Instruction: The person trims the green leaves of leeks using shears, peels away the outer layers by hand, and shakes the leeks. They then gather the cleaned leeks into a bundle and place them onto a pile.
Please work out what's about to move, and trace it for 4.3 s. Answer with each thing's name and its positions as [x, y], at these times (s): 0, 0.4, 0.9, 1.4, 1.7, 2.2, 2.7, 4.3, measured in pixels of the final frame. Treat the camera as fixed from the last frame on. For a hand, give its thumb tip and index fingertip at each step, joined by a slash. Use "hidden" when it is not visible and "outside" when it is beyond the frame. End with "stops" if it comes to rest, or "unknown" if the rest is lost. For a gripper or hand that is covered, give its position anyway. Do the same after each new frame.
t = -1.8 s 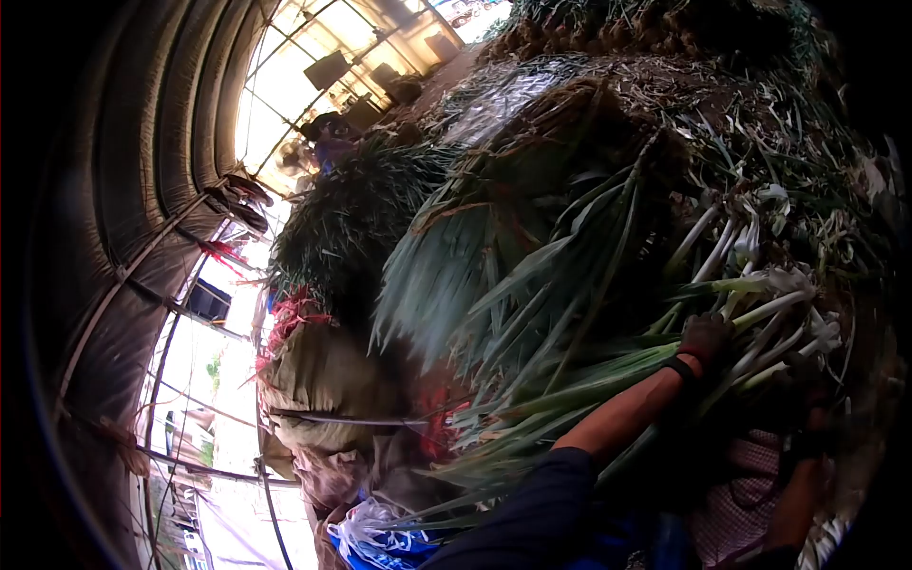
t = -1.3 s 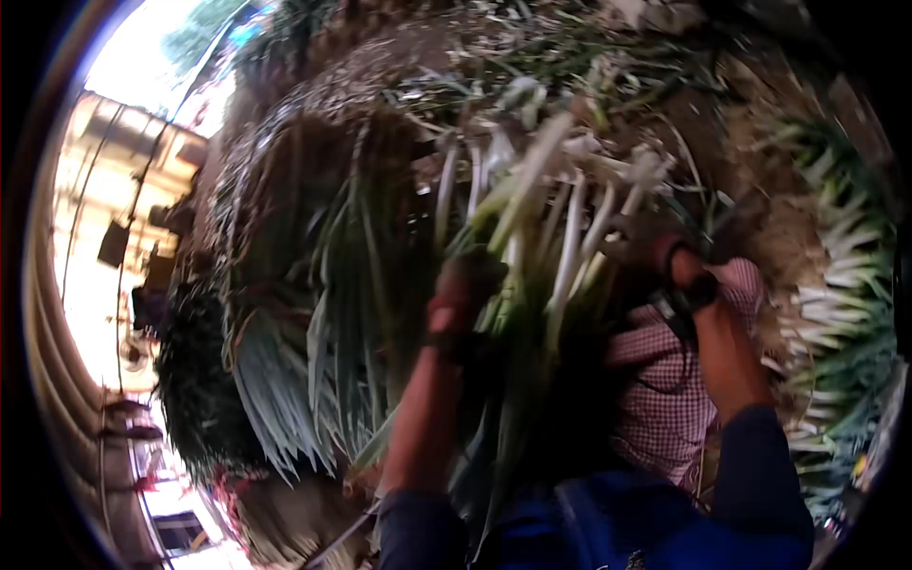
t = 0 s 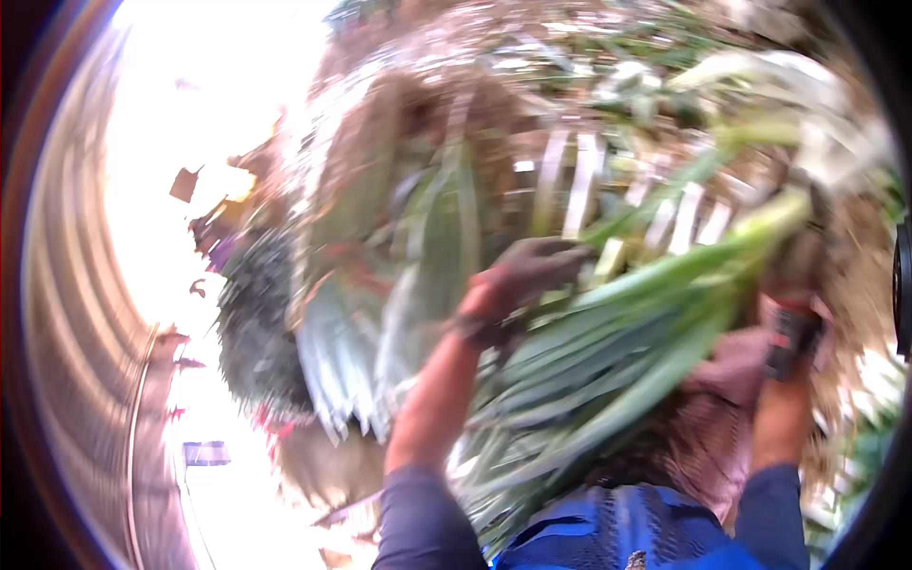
bunch of leeks: [712, 266] [683, 269] [660, 302] [662, 383] outside outside [289, 568] [415, 400]
left hand: [584, 258]/[587, 259] [571, 253]/[569, 250] [532, 268]/[532, 254] [356, 299]/[355, 292] [513, 334]/[510, 323] [605, 360]/[534, 259] [562, 362]/[541, 311] [446, 425]/[447, 386]
right hand: [779, 195]/[758, 185] [809, 190]/[795, 173] [806, 178]/[781, 171] [841, 223]/[816, 210] [644, 259]/[601, 236] [597, 326]/[571, 276] [574, 364]/[557, 310] [790, 255]/[796, 228]

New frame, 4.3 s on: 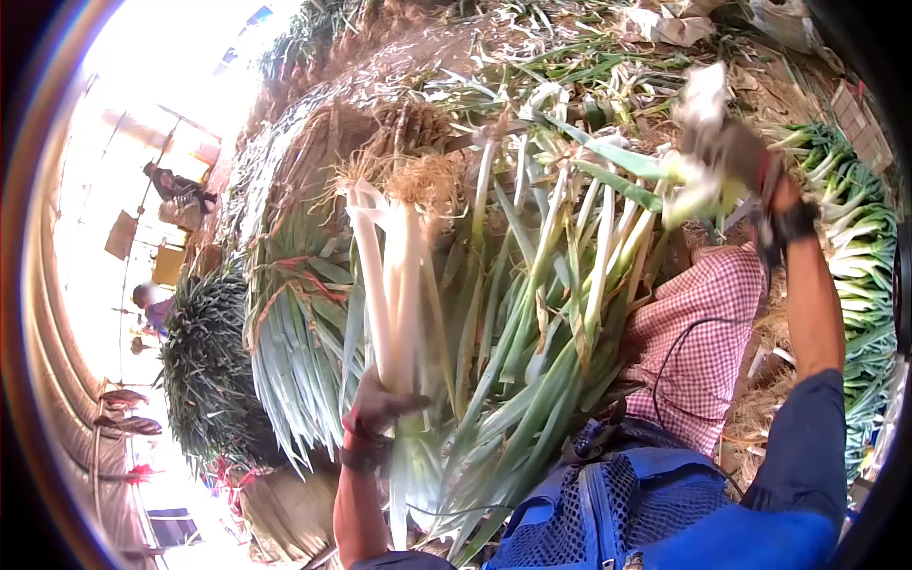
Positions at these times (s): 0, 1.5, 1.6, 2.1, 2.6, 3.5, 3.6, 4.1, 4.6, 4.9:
bunch of leeks: [399, 356] [537, 314] [538, 318] [682, 237] hidden hidden hidden hidden hidden hidden
bunch of leeks: hidden hidden hidden hidden hidden hidden hidden [662, 192] [662, 192] [560, 213]
left hand: [427, 398]/[420, 362] [511, 428]/[512, 367] [506, 433]/[505, 380] [601, 396]/[583, 318] [620, 325]/[629, 275] [660, 300]/[665, 282] [726, 343]/[745, 314] [780, 401]/[811, 370] [626, 223]/[624, 205] [550, 244]/[540, 238]
right hand: [696, 178]/[697, 160] [518, 339]/[517, 331] [530, 341]/[527, 333] [705, 175]/[718, 178] unknown

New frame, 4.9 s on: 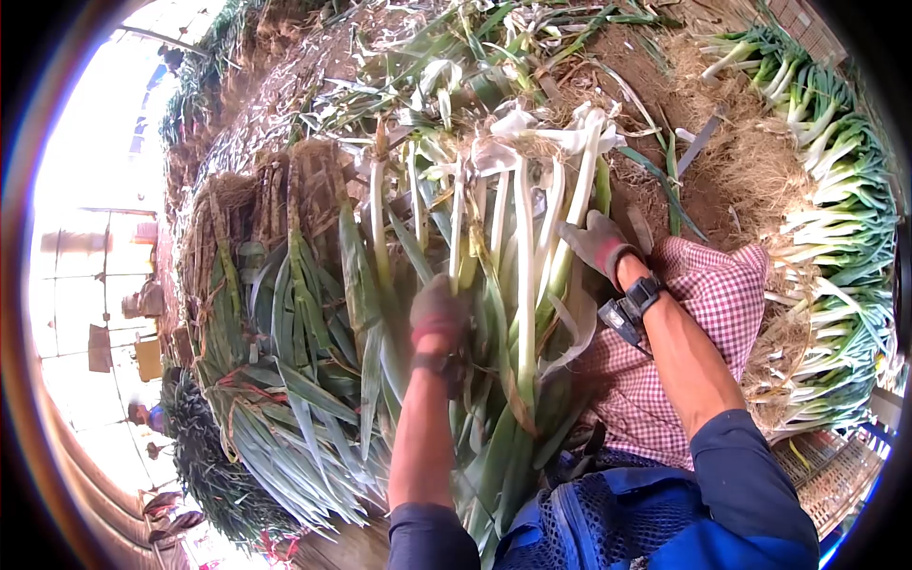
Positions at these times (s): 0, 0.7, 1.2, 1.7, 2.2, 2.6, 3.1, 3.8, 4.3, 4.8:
bunch of leeks: [456, 264] [431, 228] [458, 250] [461, 238] [456, 244] [443, 257] [432, 276] [291, 462] [313, 517] [324, 477]
left hand: [463, 285]/[451, 279] [469, 279]/[470, 265] [425, 265]/[417, 263] [429, 258]/[417, 255] [442, 320]/[446, 297] [417, 270]/[400, 248] [391, 288]/[379, 250] [360, 411]/[326, 353] [393, 465]/[383, 458] [381, 466]/[369, 435]
right hand: [559, 224]/[578, 228] [460, 234]/[466, 234] [505, 187]/[485, 206] [501, 201]/[487, 212] [470, 226]/[466, 223] [471, 226]/[457, 228] [446, 236]/[432, 240] [315, 504]/[264, 211] [351, 406]/[325, 408] [592, 51]/[604, 53]

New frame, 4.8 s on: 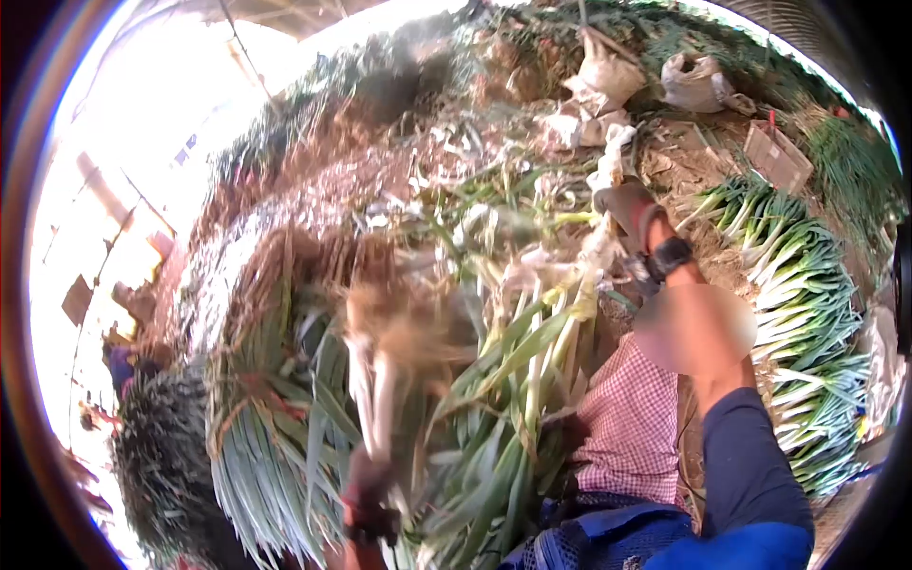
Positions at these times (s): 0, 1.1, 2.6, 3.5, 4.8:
bunch of leeks: [378, 427] [439, 382] [520, 340] [582, 224] hidden
loose green leek leaf: hidden hidden [643, 358] [554, 436] [554, 436]
left hand: [408, 457]/[401, 434] [443, 453]/[409, 416] [694, 429]/[688, 427] [536, 331]/[510, 318] unknown
right hand: [591, 207]/[597, 208] [476, 278]/[462, 268] [605, 221]/[587, 209] [717, 94]/[691, 71] unknown

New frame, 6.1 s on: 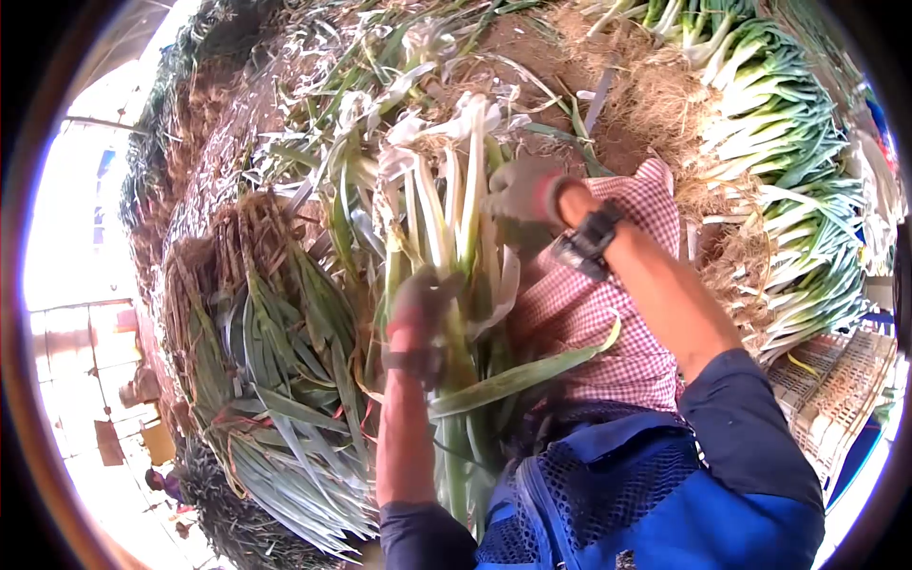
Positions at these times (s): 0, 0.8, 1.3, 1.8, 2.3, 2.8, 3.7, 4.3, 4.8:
thick bunch of leeks: [456, 271] [456, 271] [456, 271] [456, 271] [437, 252] [451, 246] [437, 240] [418, 258] [233, 506]
left hand: [456, 276]/[441, 271] [395, 245]/[384, 258] [396, 265]/[388, 269] [365, 229]/[350, 224] [404, 251]/[395, 245] [433, 235]/[439, 229] [424, 227]/[436, 225] [453, 305]/[388, 234] [302, 530]/[189, 457]
right hand: [486, 200]/[501, 200] [461, 210]/[489, 207] [460, 211]/[488, 213] [455, 205]/[486, 205] [452, 210]/[463, 213] [486, 189]/[479, 190] [438, 214]/[432, 214] [430, 252]/[413, 239] [248, 547]/[187, 470]

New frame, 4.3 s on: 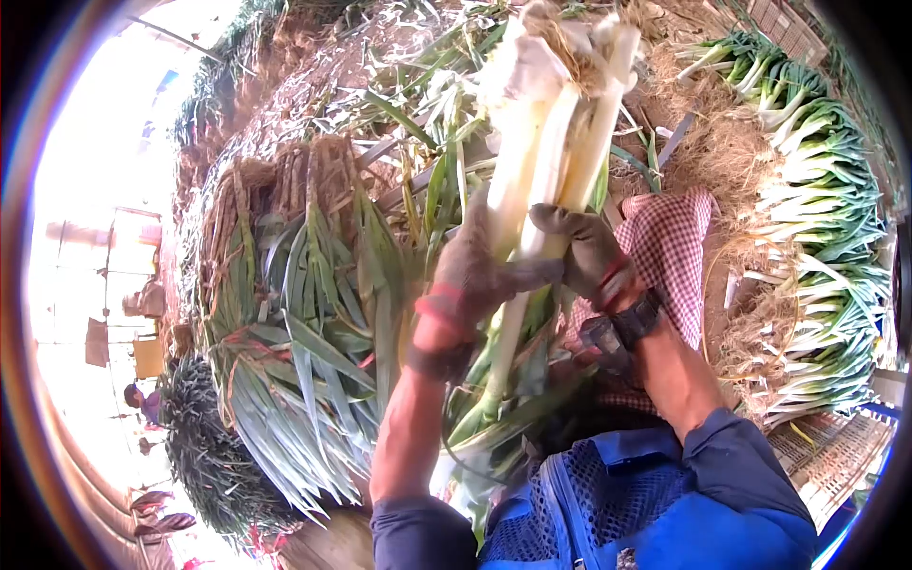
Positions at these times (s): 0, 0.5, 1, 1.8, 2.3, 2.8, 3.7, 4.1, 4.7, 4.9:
thick bunch of leeks: [527, 214] [296, 355] [447, 336] [459, 350] [471, 348] [480, 352] [489, 349] [493, 354] [508, 363] [505, 362]
left hand: [553, 261]/[504, 186] [359, 444]/[244, 319] [472, 398]/[435, 347] [452, 381]/[445, 346] [469, 369]/[462, 351] [474, 368]/[461, 349] [493, 391]/[459, 342] [492, 391]/[457, 343] [511, 393]/[470, 349] [509, 394]/[473, 352]
right hand: [541, 211]/[522, 198] [293, 446]/[241, 327] [445, 389]/[436, 376] [487, 338]/[498, 290] [499, 350]/[497, 338] [578, 101]/[589, 92] [528, 321]/[559, 304] [574, 87]/[567, 96] [481, 214]/[482, 204] [533, 57]/[549, 39]

